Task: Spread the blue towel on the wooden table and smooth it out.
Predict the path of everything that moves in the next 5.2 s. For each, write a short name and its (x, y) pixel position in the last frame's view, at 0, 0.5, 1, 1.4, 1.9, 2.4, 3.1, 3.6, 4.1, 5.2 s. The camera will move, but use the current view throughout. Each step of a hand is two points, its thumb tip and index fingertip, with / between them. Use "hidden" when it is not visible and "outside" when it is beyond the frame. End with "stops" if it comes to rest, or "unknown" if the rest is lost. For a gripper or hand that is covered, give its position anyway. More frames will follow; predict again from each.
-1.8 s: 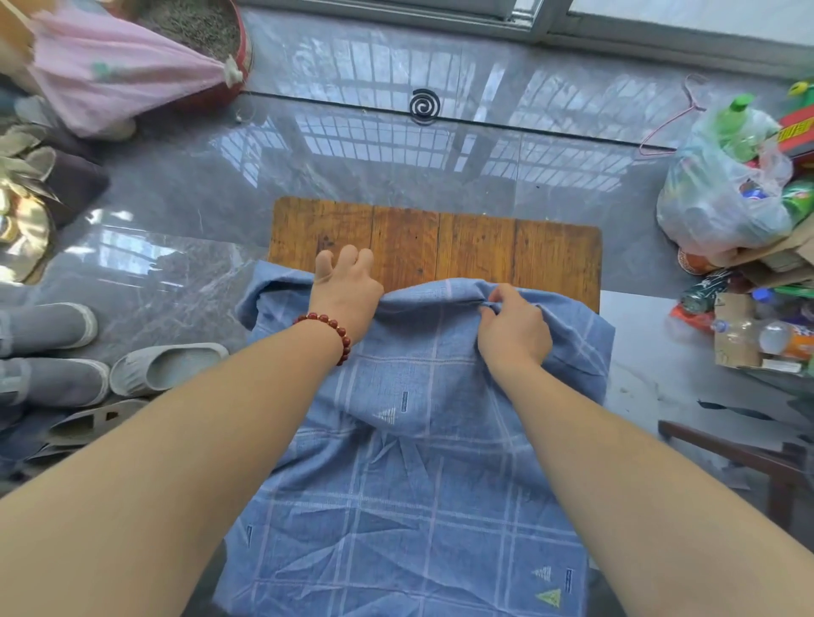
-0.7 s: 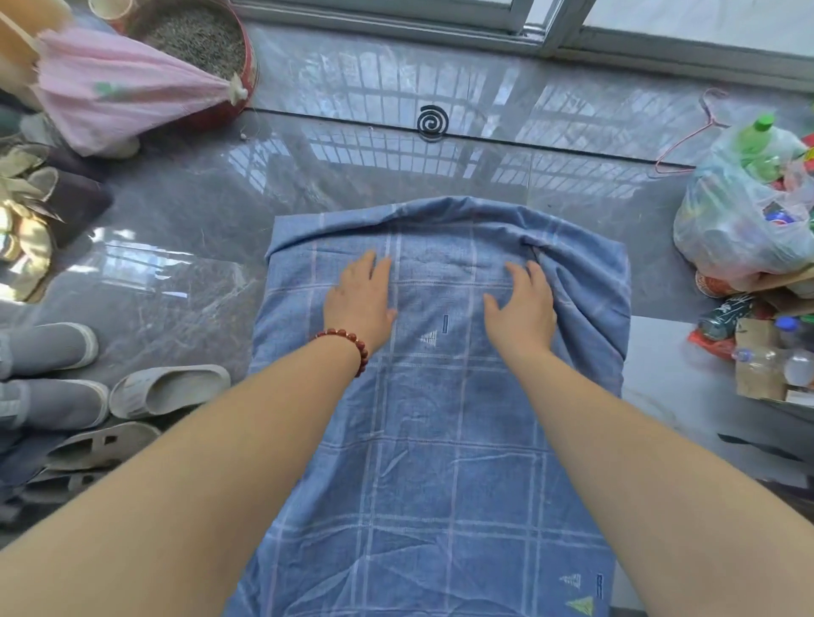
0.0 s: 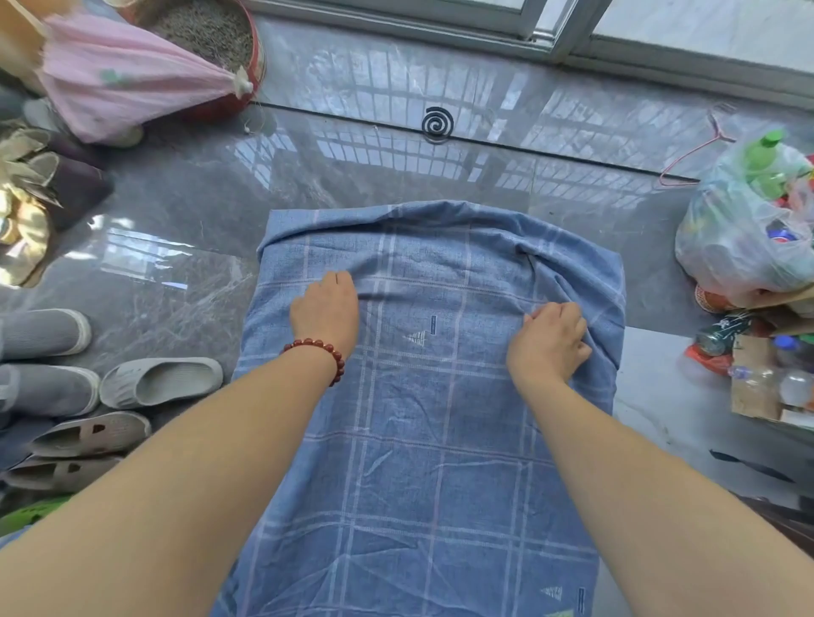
blue plaid towel: (422, 413) (420, 413) (422, 421) (414, 444) (404, 457) (379, 505) (373, 503) (361, 523) (372, 519) (375, 513)
left hand: (339, 294)/(339, 286) (358, 299)/(352, 272) (357, 369)/(359, 319) (341, 440)/(344, 401) (309, 545)/(316, 513) (237, 603)/(249, 590) (223, 592)/(202, 576) outside/(158, 605) (222, 615)/(218, 589) outside/(206, 616)
right hand: (535, 314)/(545, 313) (511, 316)/(529, 295) (479, 362)/(498, 316) (450, 431)/(456, 399) (374, 533)/(387, 495) (267, 600)/(281, 573) (254, 588)/(269, 577) outside (271, 614)/outside outside

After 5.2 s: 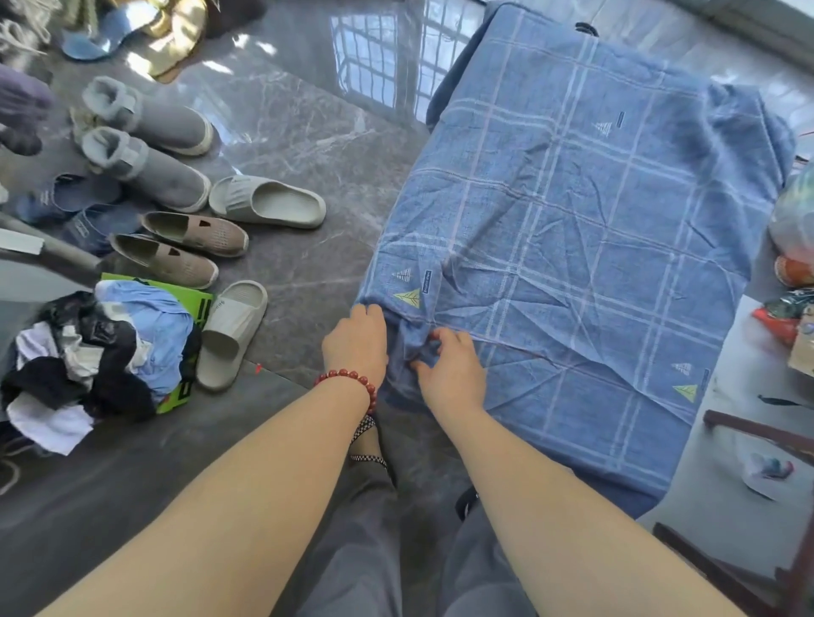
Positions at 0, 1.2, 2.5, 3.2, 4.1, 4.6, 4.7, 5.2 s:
blue plaid towel: (575, 235) (584, 240) (618, 255) (626, 254) (636, 252) (644, 244) (633, 239) (622, 217)
left hand: (379, 348)/(370, 318) (413, 349)/(417, 330) (643, 417)/(653, 381) (661, 408)/(651, 404) (702, 402)/(688, 371) (714, 320)/(700, 279) (710, 288)/(693, 255) (656, 158)/(653, 136)
right hand: (416, 358)/(427, 339) (473, 365)/(478, 359) (668, 425)/(689, 411) (695, 430)/(690, 440) (715, 398)/(710, 395) (727, 319)/(723, 315) (716, 299)/(711, 289) (675, 178)/(684, 166)

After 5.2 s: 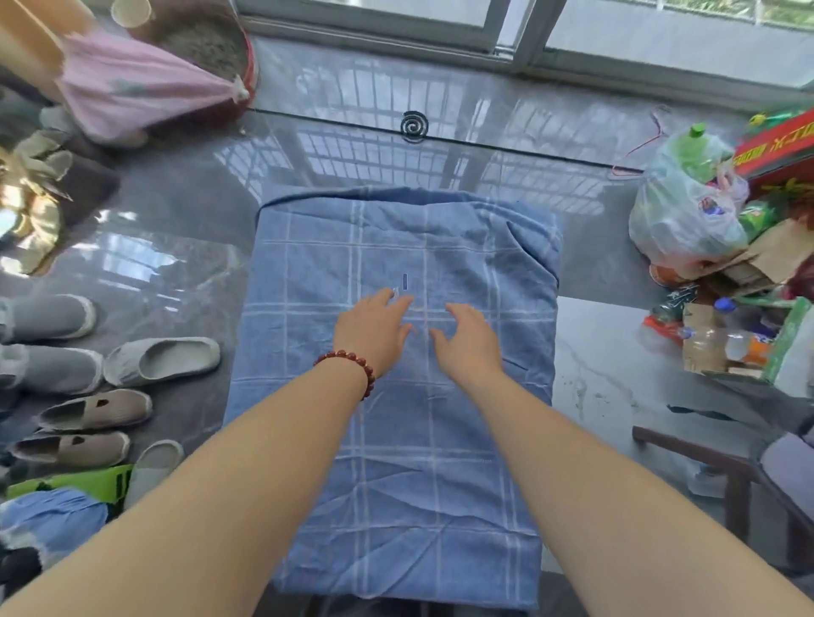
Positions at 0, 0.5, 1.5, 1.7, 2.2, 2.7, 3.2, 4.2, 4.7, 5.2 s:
blue plaid towel: (401, 371) (401, 360) (419, 330) (417, 331) (412, 338) (401, 338) (389, 336) (382, 318) (391, 327) (395, 328)
left hand: (408, 318)/(408, 290) (382, 273)/(387, 252) (427, 185)/(423, 188) (439, 204)/(431, 188) (416, 215)/(406, 203) (340, 196)/(324, 199) (306, 184)/(296, 187) (283, 149)/(281, 154) (289, 192)/(279, 185) (379, 234)/(366, 197)
right hand: (434, 325)/(449, 301) (457, 267)/(465, 243) (542, 220)/(533, 206) (538, 214)/(542, 198) (475, 225)/(474, 209) (398, 219)/(401, 206) (392, 210)/(397, 206) (389, 209)/(394, 204) (389, 213)/(396, 199) (420, 234)/(436, 205)

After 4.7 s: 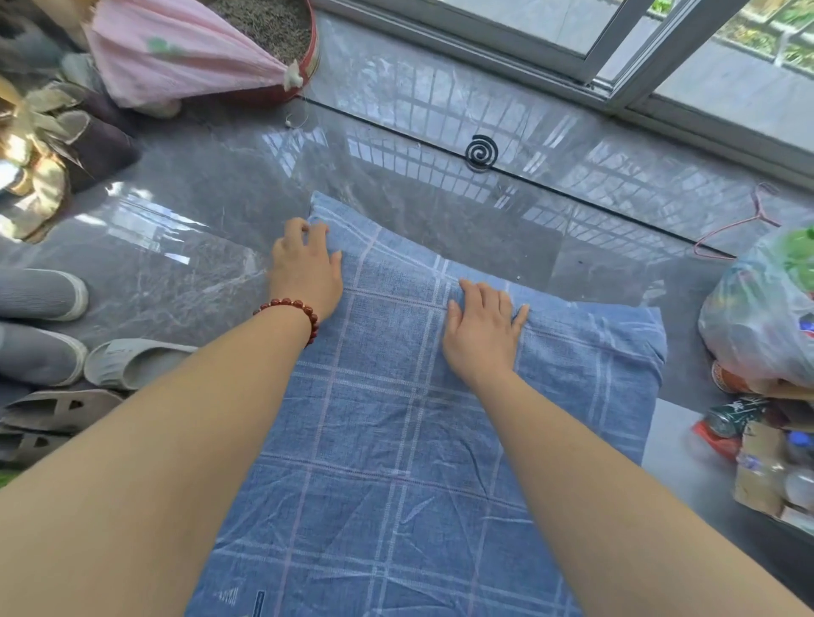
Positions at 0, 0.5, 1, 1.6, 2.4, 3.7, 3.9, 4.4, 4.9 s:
blue plaid towel: (432, 452) (437, 457) (450, 467) (457, 475) (467, 469) (438, 504) (430, 501) (427, 514) (426, 539)
left hand: (335, 249)/(323, 233) (439, 327)/(431, 275) (494, 362)/(473, 288) (646, 404)/(644, 349) (636, 370)/(617, 360) (521, 498)/(541, 437) (496, 521)/(518, 460) (447, 600)/(471, 545) outside
right hand: (457, 300)/(466, 277) (491, 336)/(516, 300) (588, 365)/(607, 332) (687, 381)/(675, 364) (707, 344)/(694, 336) (580, 505)/(604, 477) (536, 535)/(565, 500) outside/(518, 576) outside

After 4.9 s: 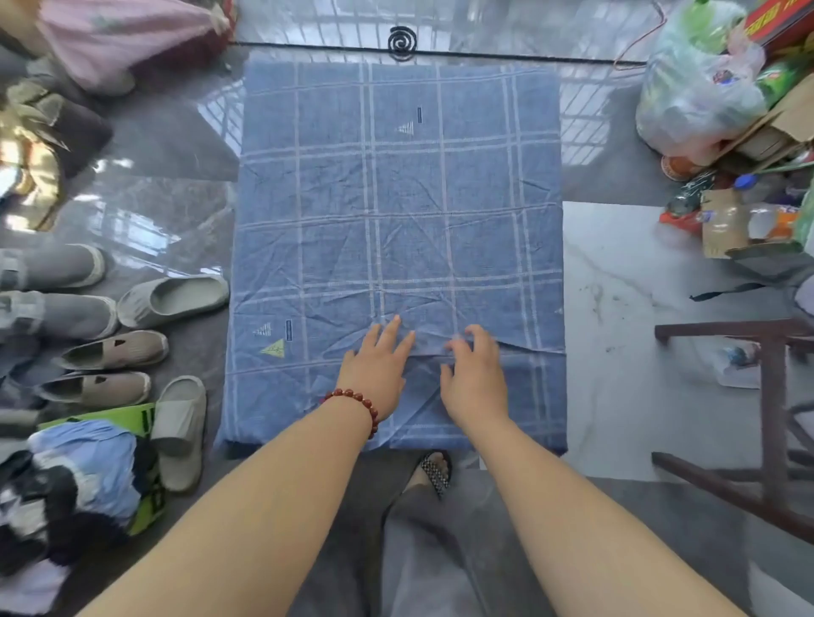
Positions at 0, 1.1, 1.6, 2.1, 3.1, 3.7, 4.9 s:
blue plaid towel: (399, 235) (383, 247) (381, 249) (385, 255) (394, 250) stops
left hand: (402, 374)/(410, 324) (231, 422)/(252, 402) (228, 420)/(240, 419) (223, 433)/(235, 432) (323, 431)/(322, 396) (421, 411)/(417, 382) (507, 378)/(517, 376)
right hand: (447, 362)/(450, 343) (292, 434)/(300, 424) (312, 448)/(308, 432) (293, 444)/(302, 440) (365, 426)/(369, 401) (442, 392)/(449, 385) (585, 383)/(583, 389)

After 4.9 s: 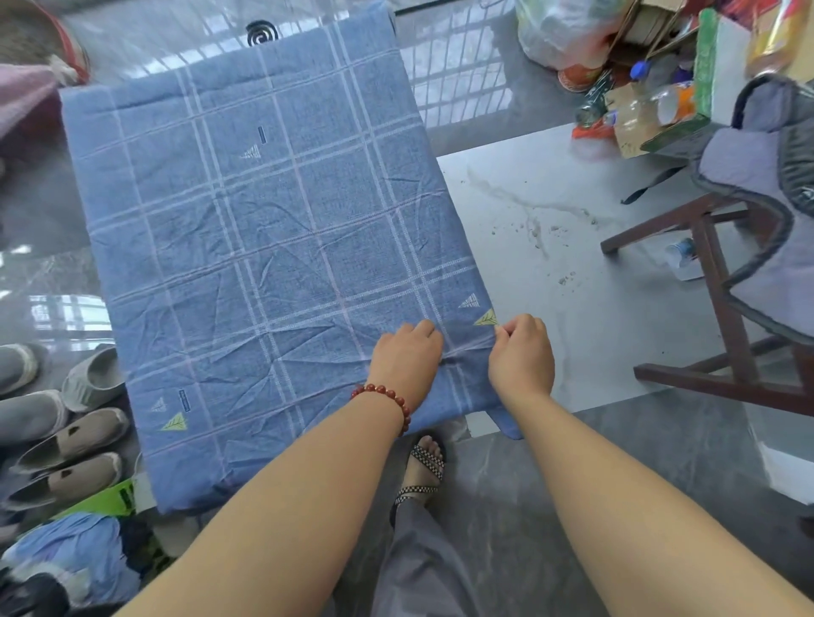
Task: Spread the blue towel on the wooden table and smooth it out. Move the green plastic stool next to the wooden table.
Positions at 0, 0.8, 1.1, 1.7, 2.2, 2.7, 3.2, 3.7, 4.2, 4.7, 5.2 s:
blue plaid towel: (280, 254) (311, 240) (326, 236) (338, 235) (332, 236) (322, 255) stops
left hand: (423, 346)/(434, 340) (313, 393)/(297, 368) (255, 424)/(246, 395) (229, 417)/(230, 410) (212, 415)/(212, 378) outside unknown
right hand: (505, 325)/(507, 332) (331, 383)/(328, 353) (287, 390)/(284, 368) (265, 395)/(271, 395) (235, 399)/(238, 365) outside unknown

